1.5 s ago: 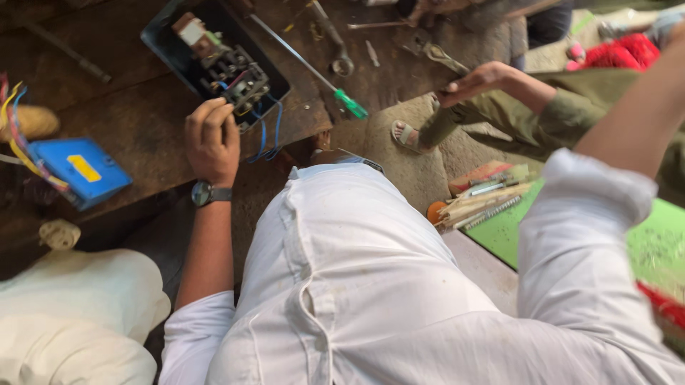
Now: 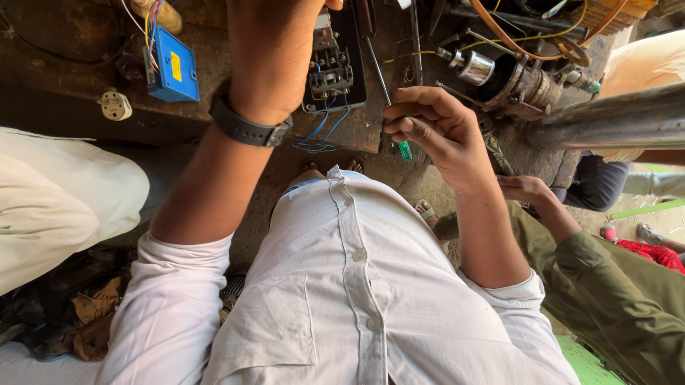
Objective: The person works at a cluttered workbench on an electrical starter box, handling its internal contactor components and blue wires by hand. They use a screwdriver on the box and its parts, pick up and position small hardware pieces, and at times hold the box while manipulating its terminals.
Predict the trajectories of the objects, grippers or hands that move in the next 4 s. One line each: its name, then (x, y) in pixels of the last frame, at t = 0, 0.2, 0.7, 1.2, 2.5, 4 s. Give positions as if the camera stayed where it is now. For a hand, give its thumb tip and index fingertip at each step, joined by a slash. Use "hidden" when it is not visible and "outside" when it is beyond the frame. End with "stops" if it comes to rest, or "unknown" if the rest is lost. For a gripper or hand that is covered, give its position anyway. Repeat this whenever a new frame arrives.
small white plastic piece: hidden hidden (411, 92) (401, 116) (469, 107) (485, 125)
left hand: outside/(337, 5) outside/(349, 17) (407, 75)/(402, 67) (387, 99)/(392, 94) (468, 97)/(453, 95) (488, 106)/(461, 131)
right hand: (408, 122)/(401, 95) (418, 128)/(411, 103) (415, 106)/(404, 96) (416, 121)/(387, 122) (468, 114)/(449, 110) (489, 128)/(489, 117)

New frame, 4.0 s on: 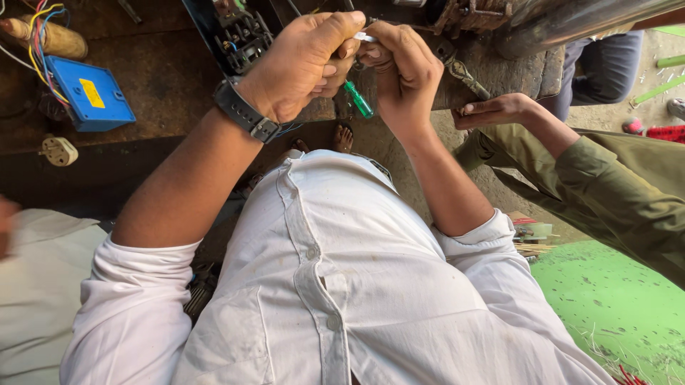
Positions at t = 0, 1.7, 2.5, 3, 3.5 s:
small white plastic piece: (365, 37) (416, 41) (374, 40) (333, 55) hidden
right hand: (375, 39)/(366, 27) (415, 51)/(402, 45) (375, 49)/(363, 46) (336, 66)/(333, 58) (336, 85)/(334, 81)

